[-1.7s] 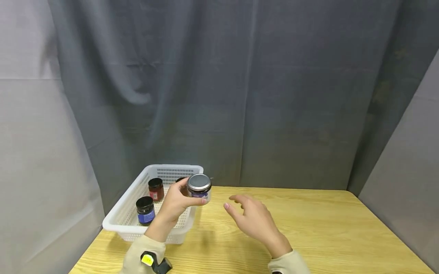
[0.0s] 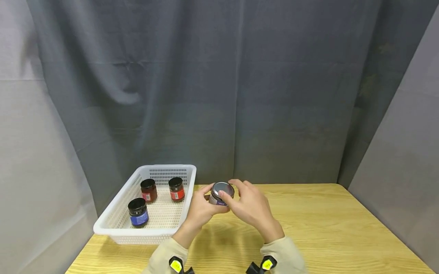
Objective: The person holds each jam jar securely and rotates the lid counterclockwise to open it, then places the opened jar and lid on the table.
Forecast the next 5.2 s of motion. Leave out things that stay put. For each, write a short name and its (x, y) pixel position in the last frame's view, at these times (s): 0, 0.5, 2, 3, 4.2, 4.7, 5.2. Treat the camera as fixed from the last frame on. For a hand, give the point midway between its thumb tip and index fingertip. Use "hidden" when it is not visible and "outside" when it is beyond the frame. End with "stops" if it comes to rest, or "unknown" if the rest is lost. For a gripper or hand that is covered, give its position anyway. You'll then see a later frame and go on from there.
left hand: (232, 194) (235, 197) (239, 202) (234, 197) stops
right hand: (231, 187) (228, 187) (227, 193) (225, 189) stops

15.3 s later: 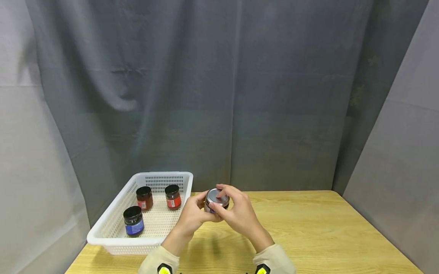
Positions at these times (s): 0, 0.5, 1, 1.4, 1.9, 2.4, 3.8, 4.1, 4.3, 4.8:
small glass jar of dark jam with pale purple label: (216, 205) (215, 206) (217, 208) (217, 210) (218, 210) (218, 209) (227, 204) stops
silver metal jar lid: (217, 196) (217, 196) (219, 199) (221, 203) (221, 202) (221, 201) (234, 194) (241, 190) (242, 189) (244, 192)
left hand: (227, 202) (227, 202) (229, 205) (230, 207) (231, 207) (231, 206) (238, 202) stops
right hand: (221, 201) (223, 202) (222, 203) (221, 202) (224, 205) (220, 203) (234, 190) (243, 183) (248, 181) (251, 189)

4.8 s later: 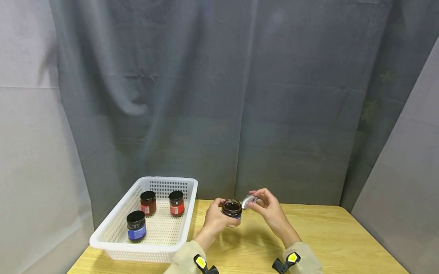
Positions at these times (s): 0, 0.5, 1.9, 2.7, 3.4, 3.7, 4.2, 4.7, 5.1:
silver metal jar lid: (249, 202) (254, 207) (255, 219) (252, 220) stops
right hand: (257, 199) (261, 207) (257, 216) (254, 215) (253, 217) (254, 218) (254, 217) (254, 216) (252, 213)

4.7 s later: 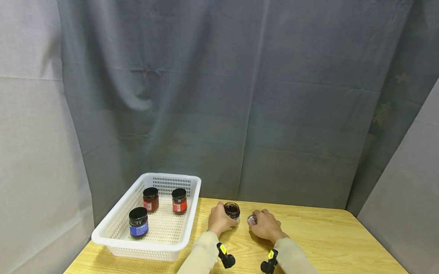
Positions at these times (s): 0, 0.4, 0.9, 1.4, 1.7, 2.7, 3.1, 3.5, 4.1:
left hand: (238, 214) (238, 213) (238, 213) (240, 210) (241, 208) (243, 203) (243, 197) (243, 190) (222, 180)
right hand: (258, 217) (256, 214) (256, 212) (258, 213) (259, 213) (258, 210) (258, 209) (254, 207) (247, 206)

